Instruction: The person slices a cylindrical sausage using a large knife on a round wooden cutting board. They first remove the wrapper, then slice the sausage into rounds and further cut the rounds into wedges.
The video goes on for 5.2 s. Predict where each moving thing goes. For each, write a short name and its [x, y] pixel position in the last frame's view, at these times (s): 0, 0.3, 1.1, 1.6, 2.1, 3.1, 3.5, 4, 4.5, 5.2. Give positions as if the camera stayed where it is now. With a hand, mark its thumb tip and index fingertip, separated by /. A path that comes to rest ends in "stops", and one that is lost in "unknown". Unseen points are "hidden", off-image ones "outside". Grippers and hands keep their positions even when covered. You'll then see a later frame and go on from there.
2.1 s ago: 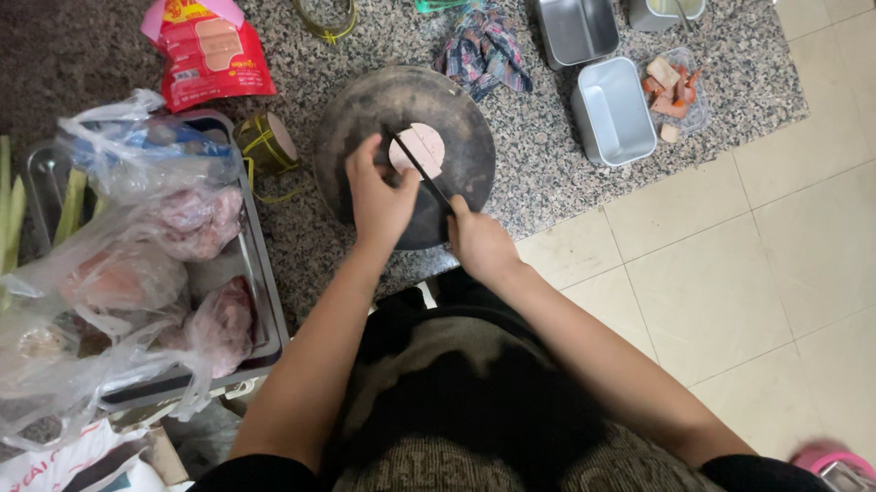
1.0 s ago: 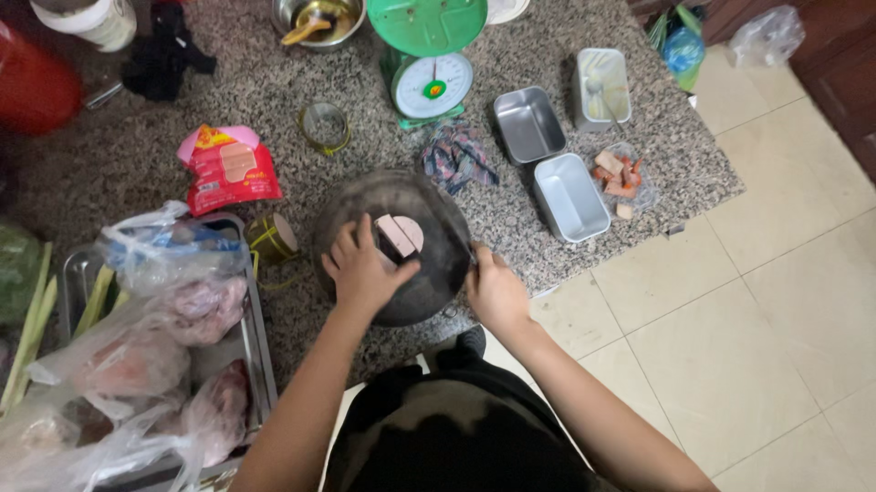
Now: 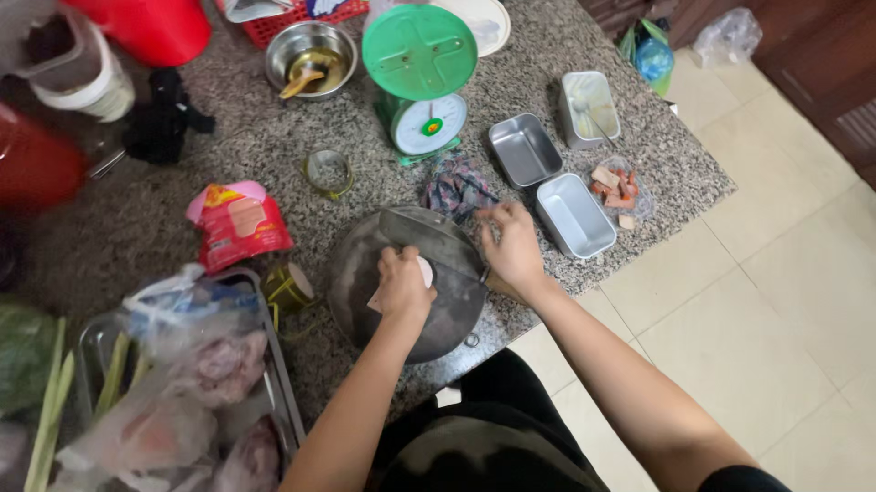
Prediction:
large knife with wooden handle: [458, 257] [458, 257] [458, 257] [458, 257] [458, 257] [439, 267] [460, 312] [470, 287] [454, 306] [457, 303]
larger half-round sausage chunk: [422, 272] [425, 247] [438, 211] [383, 236] [316, 202] [297, 191] stops
smaller pink sausage piece: [376, 301] [376, 301] [376, 301] [376, 301] [376, 301] [391, 314] [397, 282] [417, 290] stops
wide clear plastic bag: [387, 8] [387, 8] outside [458, 163] [324, 185] stops
left hand: [432, 295]/[414, 254] [443, 263]/[412, 232] [461, 214]/[424, 200] [391, 259]/[376, 205] [335, 209]/[311, 199] [406, 335]/[370, 298] [398, 299]/[390, 275] [425, 310]/[413, 288] [424, 292]/[415, 285] [414, 293]/[405, 283]
right hand: [483, 227]/[480, 217] [513, 145]/[512, 136] [563, 39]/[574, 1] [544, 188]/[530, 164] [388, 182]/[369, 150] [455, 299]/[457, 264] [483, 330]/[481, 305] [489, 319]/[483, 290] [479, 338]/[465, 303] [496, 341]/[479, 308]

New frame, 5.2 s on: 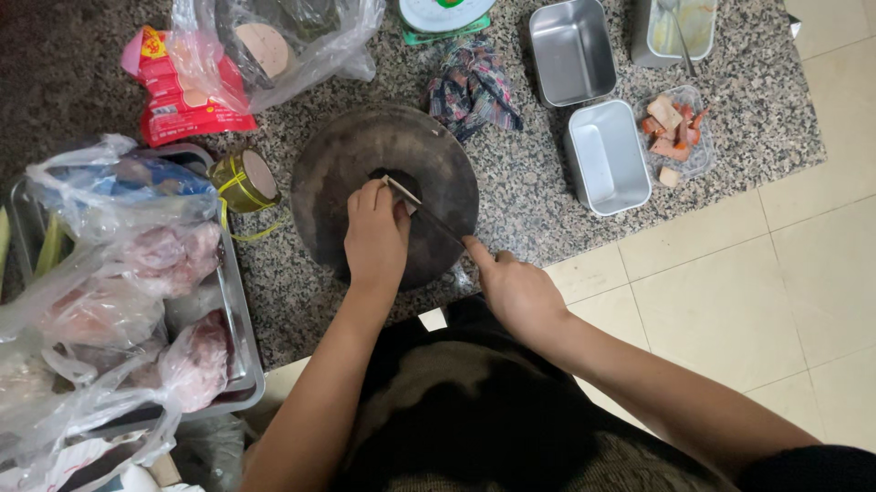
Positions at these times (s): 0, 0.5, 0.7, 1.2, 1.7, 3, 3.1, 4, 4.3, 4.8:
large knife with wooden handle: [446, 228] [421, 199] [442, 230] [411, 197] [434, 221] [435, 225] [433, 223] [424, 224] [417, 213] [418, 223]
right hand: [485, 275]/[473, 235] [461, 244]/[449, 214] [490, 278]/[472, 241] [452, 234]/[445, 211] [477, 261]/[465, 233] [476, 261]/[471, 235] [477, 263]/[471, 239] [461, 257]/[460, 235] [455, 237]/[456, 222] [453, 252]/[455, 235]

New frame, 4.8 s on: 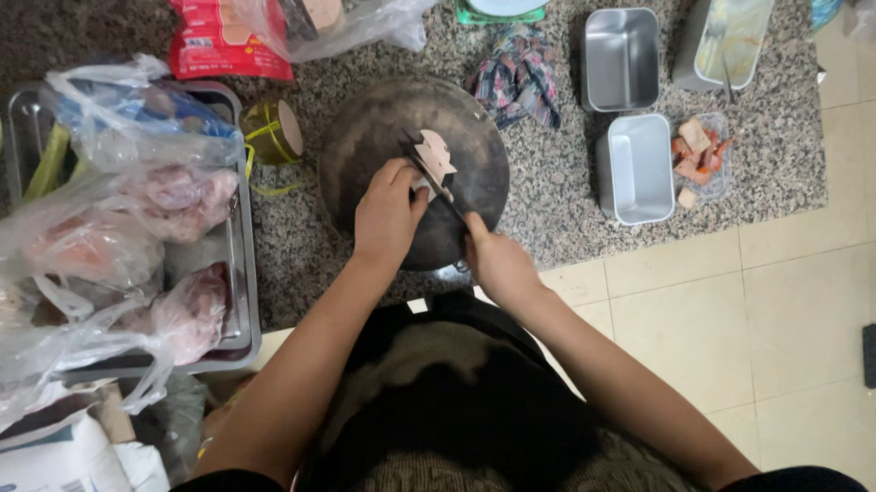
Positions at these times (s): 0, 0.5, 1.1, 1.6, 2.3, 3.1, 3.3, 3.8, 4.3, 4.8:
large knife with wooden handle: [453, 206] [457, 217] [449, 195] [464, 207] [459, 219] [437, 192] [447, 203] [441, 200] [449, 200] [453, 217]
right hand: [467, 241]/[470, 225] [475, 251]/[479, 231] [463, 226]/[466, 210] [480, 242]/[485, 225] [477, 252]/[479, 235] [453, 221]/[456, 202] [467, 237]/[471, 219] [460, 238]/[463, 218] [466, 232]/[472, 216] [472, 250]/[480, 225]

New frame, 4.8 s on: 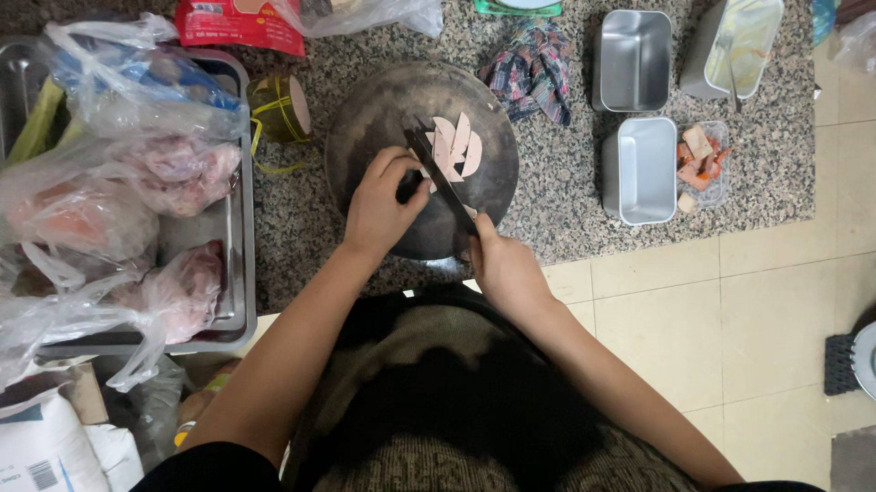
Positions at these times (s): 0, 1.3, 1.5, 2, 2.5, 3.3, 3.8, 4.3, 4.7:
large knife with wooden handle: [456, 206] [455, 170] [470, 193] [464, 196] [459, 215] [511, 231] [606, 238] [632, 212] [616, 204]
smaller pink sausage piece: [450, 152] [457, 148] [450, 150] [449, 149] [450, 146] [450, 133] stops
dark steel rectangular container: [634, 60] [634, 60] [634, 60] [634, 60] [634, 60] [634, 60] [634, 60] [612, 61] [555, 155]
left hand: [428, 184]/[417, 168] [428, 184]/[418, 168] [437, 185]/[431, 168] [442, 196]/[435, 175] [441, 177]/[440, 162] [452, 113]/[470, 79] [608, 69]/[595, 69] [593, 76]/[575, 77] [540, 170]/[521, 177]
right hand: [474, 241]/[482, 217] [462, 204]/[468, 186] [473, 210]/[476, 176] [465, 236]/[476, 192] [466, 257]/[469, 216] [532, 286]/[537, 244] [599, 271]/[605, 244] [628, 242]/[629, 222] [605, 237]/[612, 217]

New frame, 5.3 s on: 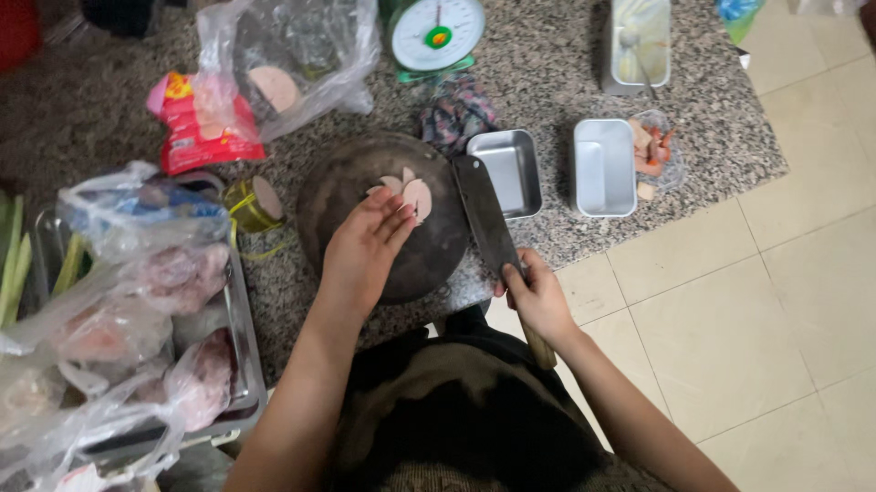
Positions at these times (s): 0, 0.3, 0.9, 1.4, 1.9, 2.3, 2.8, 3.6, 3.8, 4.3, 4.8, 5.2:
large knife with wooden handle: [498, 246] [476, 255] [428, 265] [482, 252] [508, 239] [528, 250] [558, 235] [353, 277] [300, 302] [205, 342] [185, 346] [181, 346]
smaller pink sausage piece: [407, 197] [396, 204] [390, 201] [463, 173] [493, 153] [493, 148] [494, 142] [471, 162] stops
crumpled translucent plastic bag: [89, 403] [89, 403] [89, 403] [89, 403] [89, 403] [89, 403] [89, 403] [89, 403] [89, 403] [33, 411] [37, 400] [11, 423]
left hand: [374, 204]/[388, 197] [363, 225]/[367, 208] [403, 221]/[379, 183] [467, 197]/[459, 151] [479, 165]/[505, 134] [483, 170]/[494, 99] [484, 168]/[487, 105] [169, 383]/[142, 371] [31, 462]/[4, 449] [53, 410]/[58, 391] [66, 395]/[64, 364] [45, 414]/[25, 380]
right hand: [506, 267]/[501, 265] [484, 270]/[480, 266] [438, 277]/[439, 265] [487, 268]/[488, 268] [512, 254]/[509, 249] [535, 263]/[529, 259] [562, 251]/[561, 242] [377, 304]/[366, 273] [331, 331]/[320, 298] [235, 379]/[224, 348] [211, 384]/[205, 353] [206, 383]/[204, 351]

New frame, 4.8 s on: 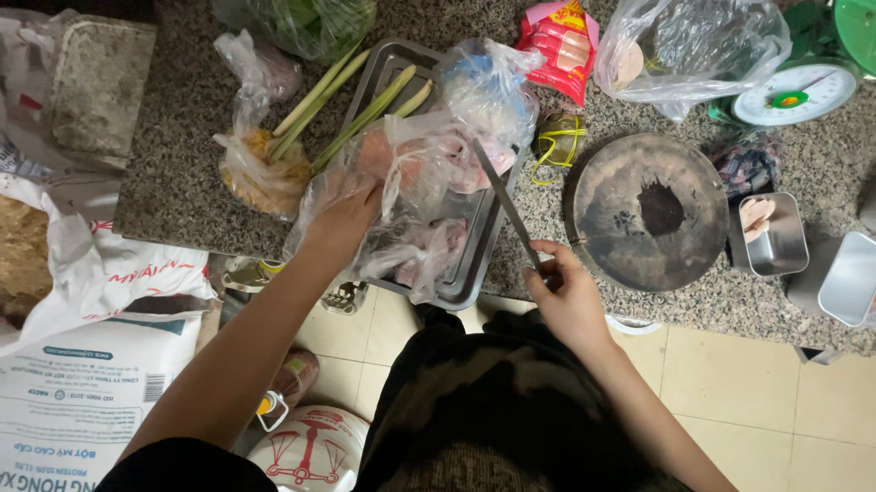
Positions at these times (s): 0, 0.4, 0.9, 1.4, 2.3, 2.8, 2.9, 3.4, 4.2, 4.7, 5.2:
large knife with wooden handle: [521, 232] [523, 231] [530, 224] [657, 237] [748, 275] [723, 264] [720, 263] [714, 257] [725, 247] [718, 242] [715, 240]
leaf-wrapped roll with red ties: hidden hidden [364, 146] [590, 195] [672, 200] stops
leaf-wrapped sausage with yellow ties: [558, 141] [558, 141] [558, 141] [558, 141] [558, 141] [596, 134] [621, 143] [622, 153] stops
crumpled translucent plastic bag: [342, 205] [337, 211] [366, 214] stops
left hand: [368, 214]/[381, 189] [361, 220]/[370, 184] [354, 211]/[328, 122] [589, 231]/[554, 172] [558, 182]/[580, 103] [612, 163]/[600, 109] [636, 169]/[623, 113] [628, 178]/[631, 123] [619, 155]/[624, 127] stops
right hand: [525, 275]/[532, 248] [528, 272]/[535, 245] [533, 268]/[539, 241] [650, 274]/[655, 253] [750, 305]/[748, 287] [716, 295]/[717, 280] [712, 294]/[715, 280] [706, 292]/[711, 278] [727, 283]/[730, 260] [726, 286]/[726, 257] [725, 288]/[725, 255]

